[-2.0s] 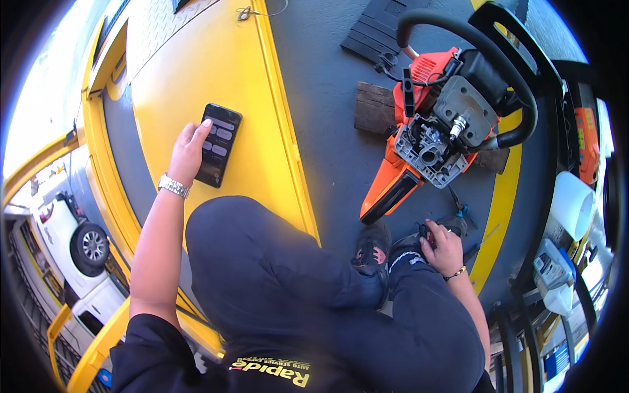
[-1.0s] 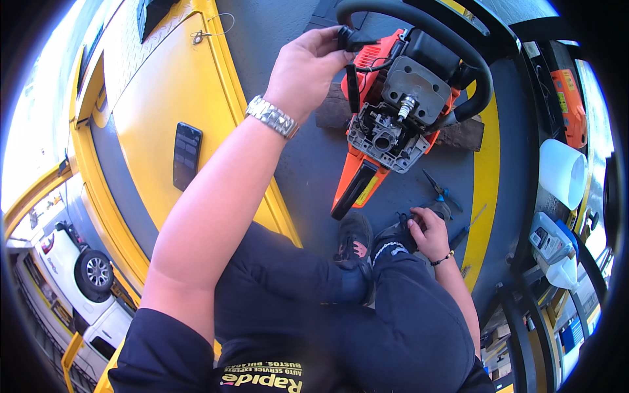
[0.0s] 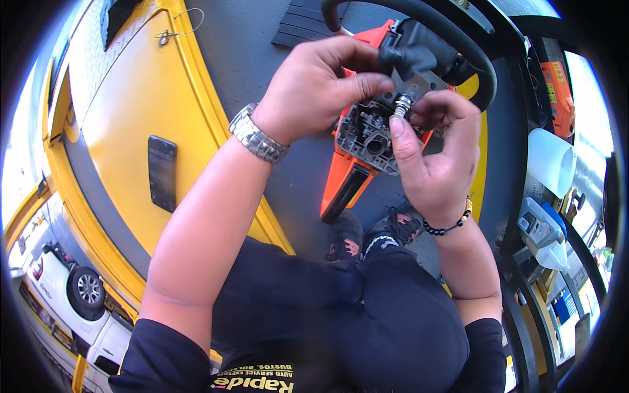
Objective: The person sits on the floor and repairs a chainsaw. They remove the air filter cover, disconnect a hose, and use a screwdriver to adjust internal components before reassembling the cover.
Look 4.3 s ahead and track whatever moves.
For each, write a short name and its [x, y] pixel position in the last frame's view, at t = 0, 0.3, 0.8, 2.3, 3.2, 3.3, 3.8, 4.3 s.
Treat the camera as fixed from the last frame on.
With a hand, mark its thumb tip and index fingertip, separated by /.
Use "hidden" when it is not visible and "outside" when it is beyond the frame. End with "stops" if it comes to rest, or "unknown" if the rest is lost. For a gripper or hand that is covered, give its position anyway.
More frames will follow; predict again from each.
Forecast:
black rubber spark plug cap with lead: [395, 58] [420, 120] [416, 125] [431, 121] [387, 140] [384, 142] [399, 117] [402, 112]
left hand: [383, 89]/[384, 68] [389, 117]/[405, 102] [396, 112]/[401, 100] [393, 114]/[405, 97] [351, 142]/[369, 125] [355, 143]/[367, 122] [381, 139]/[374, 123] [387, 130]/[376, 128]
right hand: [390, 124]/[424, 100] [408, 134]/[425, 95] [423, 120]/[413, 119] [416, 134]/[444, 120] [392, 153]/[406, 142] [394, 147]/[404, 142] [413, 129]/[419, 113] [394, 135]/[424, 101]

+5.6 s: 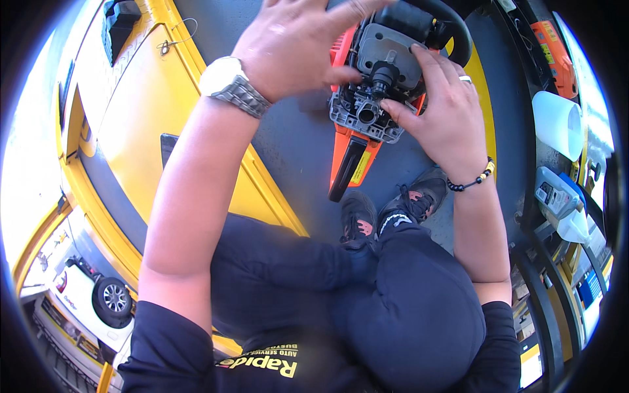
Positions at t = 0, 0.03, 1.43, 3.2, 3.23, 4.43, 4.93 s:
orange chainsaw: [381, 81] [381, 81] [356, 73] [388, 64] [388, 64] [418, 74] [423, 77]
left hand: [353, 52]/outside [354, 57]/outside [384, 15]/outside [341, 149]/[346, 147] [341, 148]/[346, 146] [362, 54]/[354, 33] [445, 92]/[486, 25]
right hand: [392, 97]/[419, 46] [391, 97]/[419, 47] [363, 176]/[367, 160] [433, 192]/[443, 187] [432, 197]/[442, 192] [471, 198]/[480, 190] [465, 106]/[474, 64]

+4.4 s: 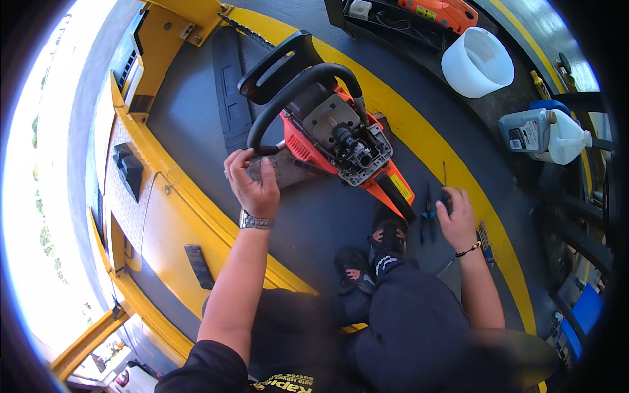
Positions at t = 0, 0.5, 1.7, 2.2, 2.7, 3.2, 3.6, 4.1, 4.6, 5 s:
left hand: [270, 160]/[256, 151] [338, 147]/[316, 79] [319, 152]/[309, 92] [321, 151]/[309, 96] [323, 153]/[311, 98] [323, 153]/[312, 100] [322, 151]/[313, 96] [320, 150]/[311, 94] [317, 151]/[307, 96] [316, 153]/[305, 104]
right hand: [442, 206]/[448, 194] [364, 143]/[349, 105] [396, 166]/[376, 151] [396, 164]/[376, 150] [396, 164]/[376, 151] [397, 164]/[376, 151] [399, 164]/[377, 150] [397, 165]/[377, 149] [394, 165]/[376, 155] [396, 163]/[378, 157]

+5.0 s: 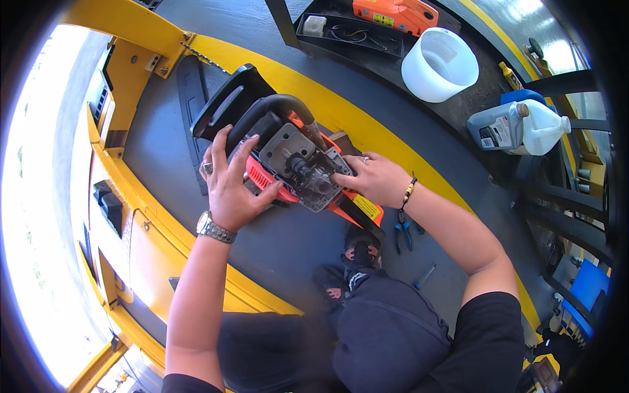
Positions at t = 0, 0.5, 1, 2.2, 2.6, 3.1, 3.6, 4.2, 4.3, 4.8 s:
left hand: [272, 185]/[254, 139] [273, 187]/[257, 142] [272, 188]/[260, 144] [271, 180]/[265, 143] [271, 181]/[263, 144] [283, 187]/[263, 142] [281, 180]/[267, 139] [282, 171]/[269, 139] [285, 170]/[271, 139] [282, 176]/[267, 144]

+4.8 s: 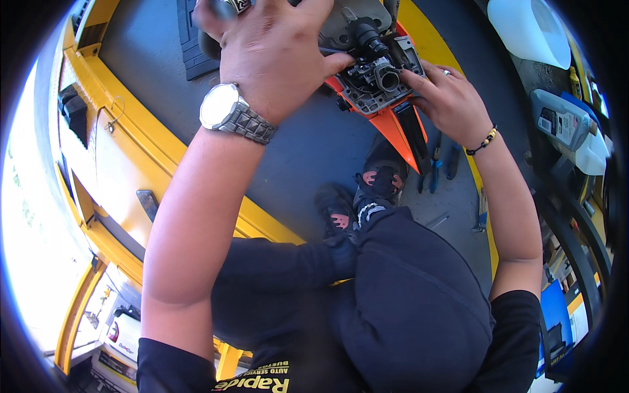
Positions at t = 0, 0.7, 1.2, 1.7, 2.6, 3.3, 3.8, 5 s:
orange chainsaw: [365, 37] [362, 39] [336, 53] [329, 68] [327, 68] [334, 65] stops
long black plastic parts tray: hidden hidden hidden hidden hidden outside [203, 333] [173, 236]
left hand: [321, 53]/outside [311, 18]/outside outside/[237, 6] [264, 21]/[231, 24] [271, 15]/[241, 14] [246, 193]/[270, 148] [176, 172]/[205, 162] [190, 141]/[213, 137]
right hand: [415, 98]/[399, 71] [426, 118]/[431, 100] [376, 156]/[378, 130] [440, 37]/[440, 48] [502, 18]/[497, 19] [456, 266]/[454, 256] [325, 290]/[327, 263] [274, 224]/[241, 215]

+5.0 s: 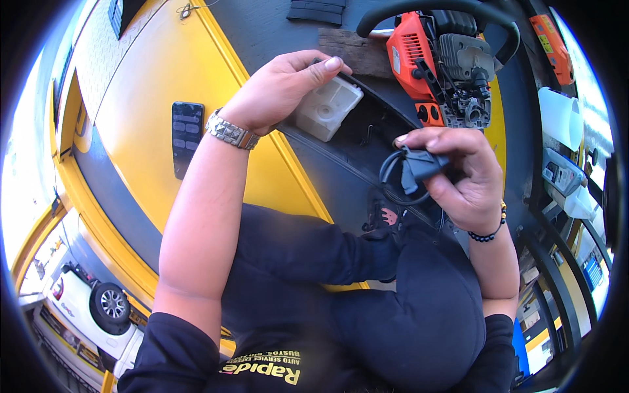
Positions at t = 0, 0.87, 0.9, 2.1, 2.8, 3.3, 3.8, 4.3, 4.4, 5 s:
long black plastic parts tray: [369, 133] [350, 171] [350, 170] [363, 151] [376, 135] [378, 128] [345, 145] [339, 127] [339, 128] [359, 121]
small black rubber grommet: [423, 164] [476, 154] [473, 155] [449, 165] [464, 161] [467, 164] [470, 167] [477, 131] [470, 124] [463, 122]
coiled black hose: [403, 178] [364, 193] stops
left hand: [334, 61]/[346, 73] [310, 85]/[320, 88] [308, 86]/[318, 89] [316, 63]/[327, 76] [308, 54]/[322, 68] [301, 51]/[319, 60] [314, 81]/[319, 82] [330, 74]/[323, 71] [330, 74]/[322, 69] [447, 134]/[442, 120]
right hand: [422, 173]/[429, 148] [480, 158]/[478, 133] [476, 157]/[475, 130] [453, 174]/[458, 152] [449, 180]/[450, 167] [441, 166]/[448, 160] [477, 175]/[460, 163] [480, 139]/[483, 132] [475, 136]/[478, 128] [475, 133]/[473, 126]

